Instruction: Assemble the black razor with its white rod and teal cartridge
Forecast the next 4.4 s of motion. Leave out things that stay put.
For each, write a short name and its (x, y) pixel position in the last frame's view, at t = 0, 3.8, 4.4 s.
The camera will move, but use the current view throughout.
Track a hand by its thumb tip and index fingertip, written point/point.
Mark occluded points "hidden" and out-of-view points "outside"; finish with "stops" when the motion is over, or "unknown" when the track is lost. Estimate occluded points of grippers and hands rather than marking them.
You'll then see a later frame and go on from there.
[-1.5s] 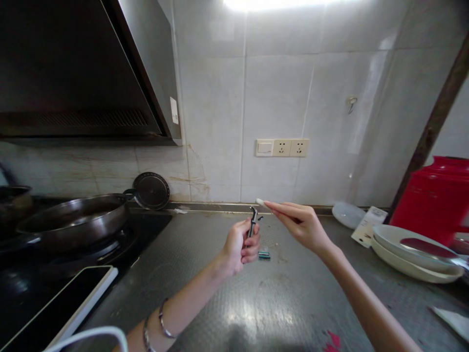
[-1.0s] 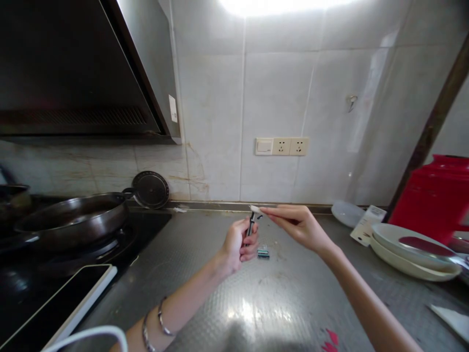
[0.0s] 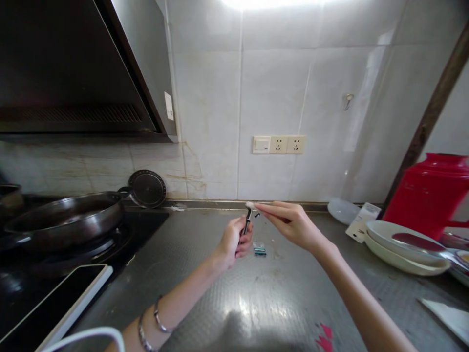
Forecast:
black and grey razor handle: (246, 225) hidden (239, 232)
white toothbrush-like rod: (265, 211) (263, 232) (264, 234)
left hand: (247, 214)/(250, 228) (241, 237)/(248, 231) (248, 229)/(241, 225)
right hand: (267, 216)/(254, 207) (264, 234)/(276, 248) (259, 225)/(255, 221)

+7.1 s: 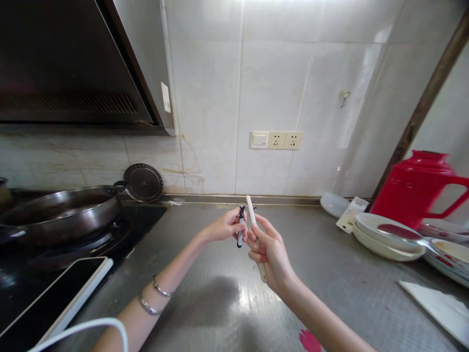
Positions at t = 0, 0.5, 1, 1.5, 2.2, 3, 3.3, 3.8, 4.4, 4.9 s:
black and grey razor handle: (240, 228) (239, 227) (237, 224) (242, 228) (235, 220) (252, 235) (251, 233) (244, 237) stops
white toothbrush-like rod: (256, 236) (253, 246) (256, 243) (255, 233) (257, 226) (263, 207) (260, 206) (263, 207) (260, 212) (256, 213)
left hand: (250, 226)/(246, 222) (249, 225)/(245, 220) (248, 223)/(244, 219) (252, 224)/(247, 220) (245, 218)/(240, 214) (254, 226)/(254, 226) (253, 225)/(254, 225) (248, 231)/(249, 227) (247, 234)/(246, 231) (245, 232)/(246, 230)
right hand: (250, 227)/(249, 223) (250, 229)/(248, 225) (252, 230)/(248, 225) (253, 226)/(249, 221) (258, 221)/(250, 213) (260, 207)/(265, 215) (257, 204)/(262, 214) (259, 207)/(265, 215) (253, 211)/(261, 219) (250, 211)/(257, 219)

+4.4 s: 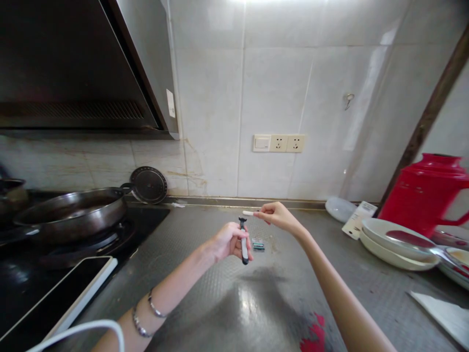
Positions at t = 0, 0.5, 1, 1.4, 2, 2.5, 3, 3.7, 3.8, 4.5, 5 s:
black and grey razor handle: (244, 242) (243, 238) (243, 240) (241, 239) (241, 239) (241, 241) (241, 239) (239, 238) (237, 234) (224, 221) (224, 221)
white toothbrush-like rod: (262, 215) (258, 216) (256, 216) (256, 218) (256, 216) (255, 218) (264, 216) (261, 215) (262, 210) (252, 231) (242, 264)
left hand: (247, 238)/(247, 234) (246, 235)/(247, 233) (246, 236)/(247, 235) (244, 233)/(245, 232) (244, 235)/(245, 232) (244, 236)/(245, 235) (244, 235)/(244, 232) (244, 234)/(242, 227) (241, 231)/(239, 224) (228, 217)/(227, 211) (229, 218)/(228, 212)
right hand: (254, 214)/(262, 222) (251, 214)/(258, 223) (249, 215)/(254, 222) (250, 215)/(256, 222) (250, 215)/(257, 222) (248, 216)/(254, 222) (253, 215)/(258, 221) (254, 211)/(260, 221) (257, 206)/(262, 218) (252, 222)/(253, 231) (244, 251)/(243, 252)

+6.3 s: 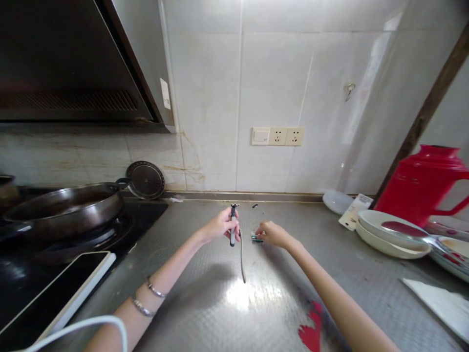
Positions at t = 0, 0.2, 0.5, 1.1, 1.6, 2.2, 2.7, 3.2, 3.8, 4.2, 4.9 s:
black and grey razor handle: (233, 226) (234, 226) (235, 229) (235, 229) (235, 229) (234, 228) (231, 225) (233, 222) (232, 219) (231, 217) (243, 228)
teal razor cartridge: (256, 237) (257, 237) (256, 237) (258, 235) (258, 222) (250, 223) (248, 223) (244, 219) (244, 217) (247, 210) (248, 205)
left hand: (242, 223)/(237, 219) (243, 224)/(238, 220) (243, 227)/(240, 224) (243, 228)/(240, 225) (243, 228)/(240, 225) (243, 226)/(239, 222) (241, 222)/(236, 218) (243, 220)/(236, 216) (241, 216)/(234, 212) (239, 216)/(236, 209) (254, 234)/(243, 230)
right hand: (260, 236)/(257, 236) (260, 237)/(257, 237) (259, 237)/(256, 238) (260, 237)/(257, 239) (260, 225)/(260, 226) (254, 224)/(252, 224) (252, 222)/(248, 220) (249, 219)/(246, 217) (249, 221)/(245, 218) (253, 214)/(249, 211) (254, 210)/(250, 206)

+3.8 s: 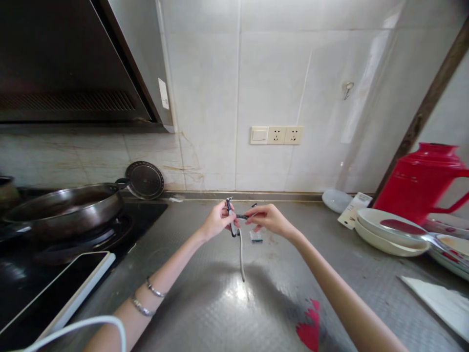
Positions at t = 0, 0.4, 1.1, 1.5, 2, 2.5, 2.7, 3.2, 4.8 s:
black and grey razor handle: (231, 218) (229, 216) (241, 228) (241, 227) (241, 225) (240, 226) (239, 226) (240, 227) (230, 219)
teal razor cartridge: (242, 216) (245, 209) (244, 205) (243, 206) (242, 206) (242, 206) (242, 207) (241, 207) (226, 200)
left hand: (240, 215)/(233, 211) (238, 215)/(234, 209) (252, 234)/(242, 229) (252, 232)/(242, 227) (251, 231)/(243, 226) (249, 229)/(241, 226) (249, 229)/(241, 225) (250, 228)/(242, 226) (234, 211)/(236, 207)
right hand: (248, 220)/(243, 217) (251, 213)/(247, 210) (252, 209)/(249, 205) (252, 211)/(248, 207) (250, 211)/(246, 207) (250, 212)/(246, 209) (250, 211)/(246, 209) (248, 211)/(245, 209) (243, 216)/(243, 221)

